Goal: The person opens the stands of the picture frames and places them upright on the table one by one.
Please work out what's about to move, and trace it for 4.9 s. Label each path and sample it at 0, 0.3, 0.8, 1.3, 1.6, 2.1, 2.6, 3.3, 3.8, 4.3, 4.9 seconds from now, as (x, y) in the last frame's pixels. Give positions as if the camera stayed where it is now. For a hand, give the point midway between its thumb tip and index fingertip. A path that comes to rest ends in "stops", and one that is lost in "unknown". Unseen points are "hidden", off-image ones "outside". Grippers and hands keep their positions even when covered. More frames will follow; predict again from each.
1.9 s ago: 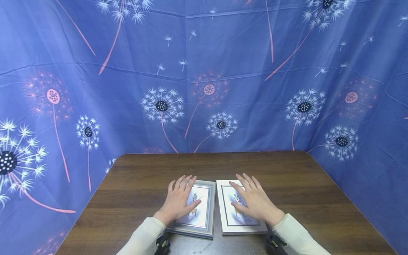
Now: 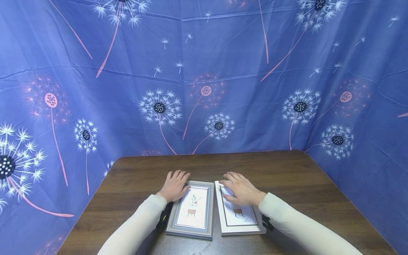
gray picture frame: (192, 208) (192, 208) (192, 208) (192, 208) (191, 207) (190, 205) (190, 204) (193, 200) (194, 197) (195, 195) (194, 192)
left hand: (193, 182) (195, 183) (196, 185) (195, 186) (193, 186) (191, 183) (191, 180) (191, 174) (191, 171) stops
right hand: (225, 190) (225, 191) (224, 191) (224, 191) (225, 190) (227, 186) (230, 183) (232, 180) (234, 178) (235, 177) (238, 174)

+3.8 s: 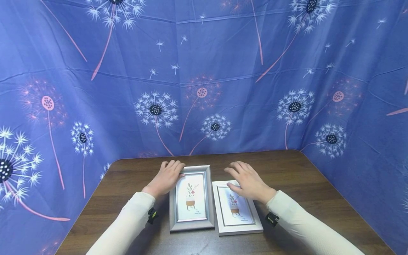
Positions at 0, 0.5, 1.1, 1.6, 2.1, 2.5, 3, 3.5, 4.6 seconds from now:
gray picture frame: (191, 198) (191, 195) (191, 193) (190, 191) (191, 189) (191, 189) (190, 189) (192, 188) (195, 187)
right hand: (230, 178) (231, 177) (234, 174) (236, 173) stops

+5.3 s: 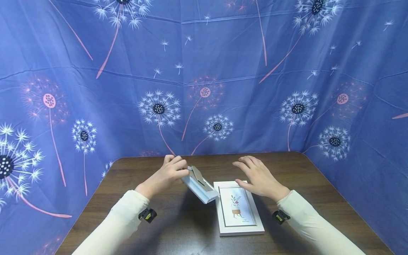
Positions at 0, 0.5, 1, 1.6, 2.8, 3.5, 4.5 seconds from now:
gray picture frame: (200, 185) (204, 187) (209, 189) (213, 192) (220, 196) (220, 197) (218, 199)
left hand: (189, 179) (189, 183) (194, 186) (198, 188) (205, 193) stops
right hand: (239, 173) (236, 173) (233, 175) (229, 177) (226, 181) (227, 182) (230, 179)

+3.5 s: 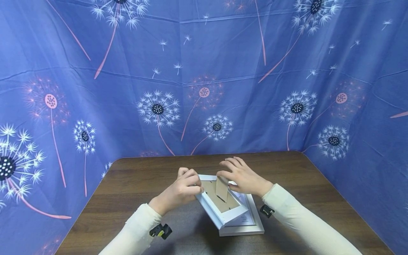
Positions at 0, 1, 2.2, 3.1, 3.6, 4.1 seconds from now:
gray picture frame: (219, 198) (217, 200) (215, 199) (216, 200) (215, 198) (210, 196)
right hand: (227, 182) (230, 180) (230, 178) (230, 178) (233, 175) (238, 174)

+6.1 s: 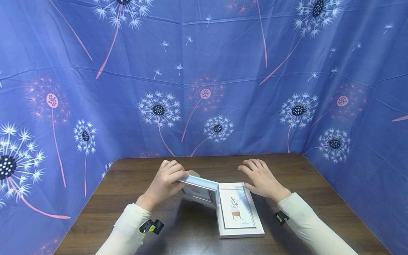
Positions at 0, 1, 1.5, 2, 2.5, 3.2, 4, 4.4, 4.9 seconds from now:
gray picture frame: (198, 192) (193, 190) (191, 189) stops
left hand: (192, 178) (192, 177) (191, 174) (191, 172) (190, 170) (191, 169) (191, 169) (192, 168) (190, 165)
right hand: (247, 177) (249, 176) (246, 177) (243, 179) (238, 182) (228, 193) (219, 198) stops

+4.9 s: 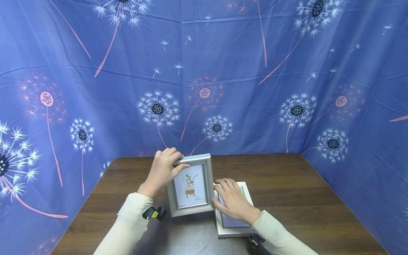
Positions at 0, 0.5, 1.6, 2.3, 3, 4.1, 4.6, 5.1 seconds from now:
gray picture frame: (189, 186) (184, 184) (173, 178) (167, 175) (163, 176) (159, 178) stops
left hand: (189, 164) (184, 160) (173, 153) (166, 151) (163, 153) (159, 155) stops
right hand: (216, 196) (212, 194) (199, 186) (191, 184) (186, 186) (182, 189) stops

